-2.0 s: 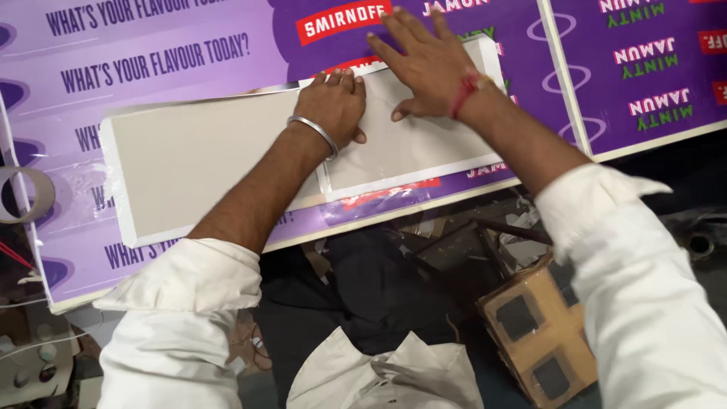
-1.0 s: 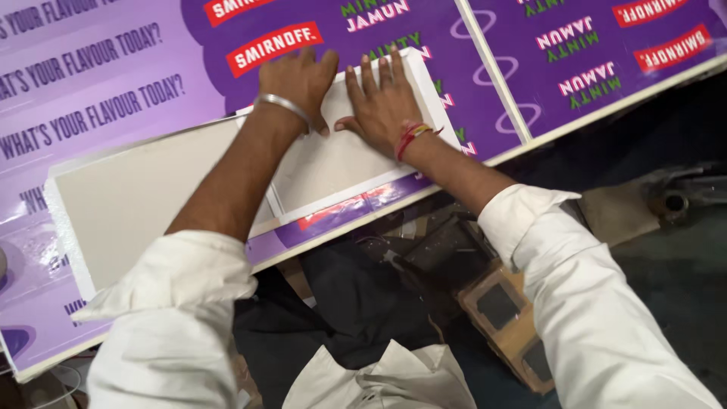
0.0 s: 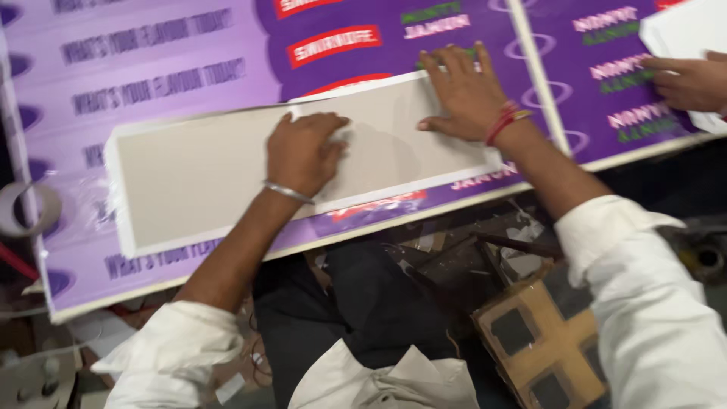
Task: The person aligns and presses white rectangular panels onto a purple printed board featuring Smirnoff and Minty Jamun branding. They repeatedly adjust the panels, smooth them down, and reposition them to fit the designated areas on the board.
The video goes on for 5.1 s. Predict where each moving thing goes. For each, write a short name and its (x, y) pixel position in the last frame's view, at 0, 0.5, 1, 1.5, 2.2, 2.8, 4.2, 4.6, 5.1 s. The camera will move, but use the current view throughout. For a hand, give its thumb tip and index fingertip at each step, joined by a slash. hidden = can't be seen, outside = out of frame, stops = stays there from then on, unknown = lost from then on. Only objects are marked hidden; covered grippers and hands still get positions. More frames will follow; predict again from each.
white-edged grey two-panel cardboard cover: (309, 159) (312, 173) (306, 161) (312, 154) (316, 154) (314, 153) (311, 141) (310, 153) (305, 153)
left hand: (340, 149)/(343, 126) (217, 187)/(204, 123) (216, 167)/(204, 129) (245, 162)/(231, 109) (180, 160)/(178, 113) (171, 152)/(165, 144) (166, 64)/(118, 17) (145, 183)/(132, 130) (217, 162)/(175, 116)
right hand: (418, 128)/(426, 55) (273, 182)/(250, 109) (271, 175)/(250, 119) (274, 172)/(255, 120) (272, 167)/(254, 110) (271, 167)/(253, 110) (270, 154)/(252, 101) (272, 168)/(232, 104) (271, 163)/(233, 114)

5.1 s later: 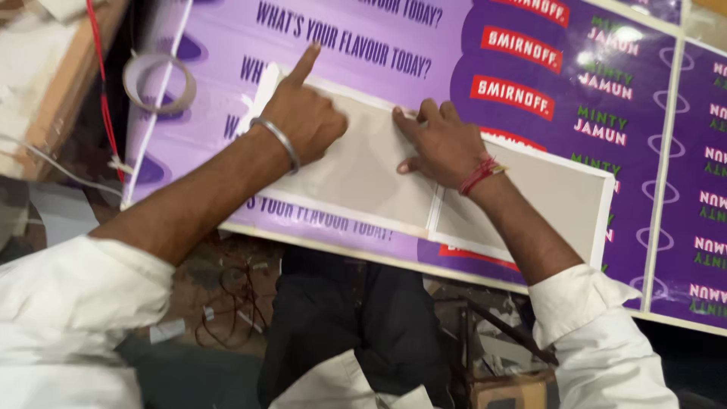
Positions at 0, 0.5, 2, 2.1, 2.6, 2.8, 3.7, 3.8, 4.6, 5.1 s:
white-edged grey two-panel cardboard cover: (440, 182) (437, 181) (442, 205) (441, 205) (446, 206) (439, 209) (462, 198) (469, 200) (466, 193) (463, 192)
left hand: (345, 135)/(336, 68) (366, 142)/(333, 72) (426, 174)/(428, 128) (425, 162)/(433, 123) (437, 176)/(432, 125) (429, 167)/(434, 136) (460, 180)/(463, 156) (468, 177)/(471, 163) (595, 182)/(580, 168) (589, 191)/(581, 170)
right hand: (401, 170)/(397, 106) (400, 167)/(400, 111) (431, 159)/(452, 113) (423, 157)/(440, 113) (459, 201)/(485, 161) (473, 210)/(498, 164) (474, 189)/(501, 149) (481, 193)/(501, 161) (539, 229)/(547, 228) (533, 229)/(541, 227)

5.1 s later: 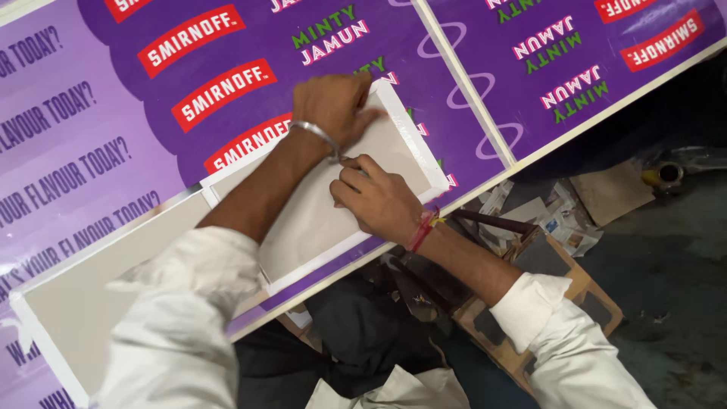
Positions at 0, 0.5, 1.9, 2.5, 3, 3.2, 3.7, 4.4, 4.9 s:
white-edged grey two-panel cardboard cover: (236, 236) (246, 235) (256, 182) (283, 201) (279, 201) (281, 203) (285, 205) (293, 198) (301, 198)
left hand: (378, 103)/(354, 90) (192, 183)/(163, 155) (285, 270)/(261, 259) (152, 83)/(124, 59) (154, 90)/(125, 64) (154, 95)/(129, 70) (140, 77)/(126, 77) (140, 89)/(137, 86) (143, 59)/(145, 81)
right hand: (338, 201)/(341, 194) (365, 237)/(367, 209) (278, 118)/(249, 106) (250, 43)/(250, 12) (246, 54)/(238, 13) (251, 54)/(246, 15) (252, 27)/(267, 22) (245, 26)/(266, 24) (238, 21)/(247, 1)

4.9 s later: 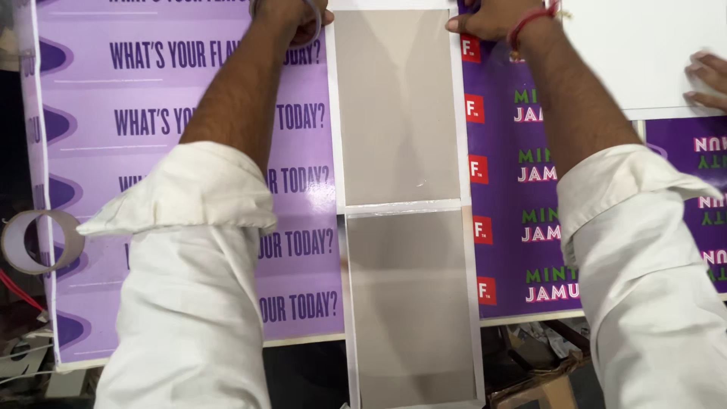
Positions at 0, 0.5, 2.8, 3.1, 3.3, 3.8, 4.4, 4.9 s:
white-edged grey two-panel cardboard cover: (402, 208) (394, 209) hidden (409, 222) (406, 223) (410, 213) (410, 218) (411, 220)
left hand: (328, 8)/(317, 29) (303, 5)/(298, 25) unknown
right hand: (449, 22)/(463, 8) (446, 38)/(463, 32) unknown

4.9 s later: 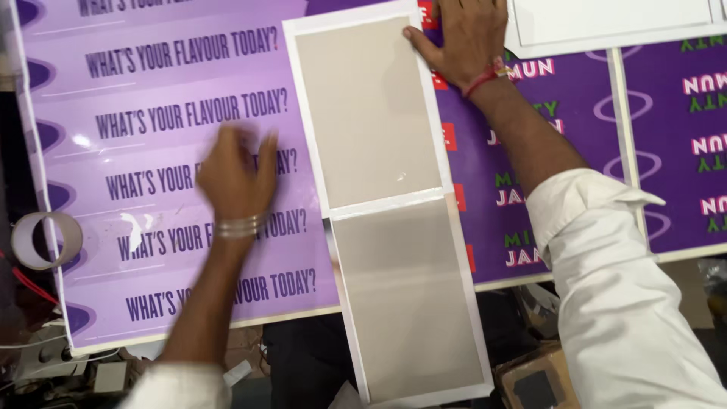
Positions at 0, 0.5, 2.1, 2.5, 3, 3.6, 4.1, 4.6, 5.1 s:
white-edged grey two-panel cardboard cover: (386, 203) (394, 192) hidden (270, 210) (306, 204) (286, 229) (286, 235) (291, 238) (295, 231)
left hand: (279, 138)/(258, 143) (349, 302)/(327, 299) (322, 357)/(358, 339) (192, 248)/(175, 233) (170, 32)/(164, 42) (189, 70)/(152, 59) (186, 79)/(155, 63) (188, 71)/(170, 76) (191, 64)/(187, 71)

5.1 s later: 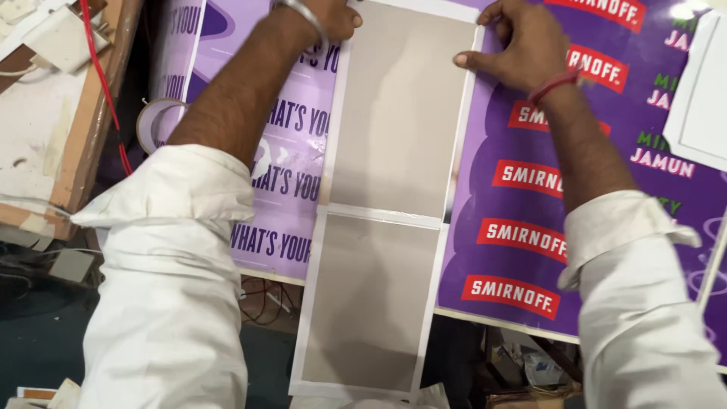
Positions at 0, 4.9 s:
left hand: (357, 19)/(343, 22) (339, 36)/(323, 37)
right hand: (460, 65)/(489, 30) (440, 79)/(449, 50)

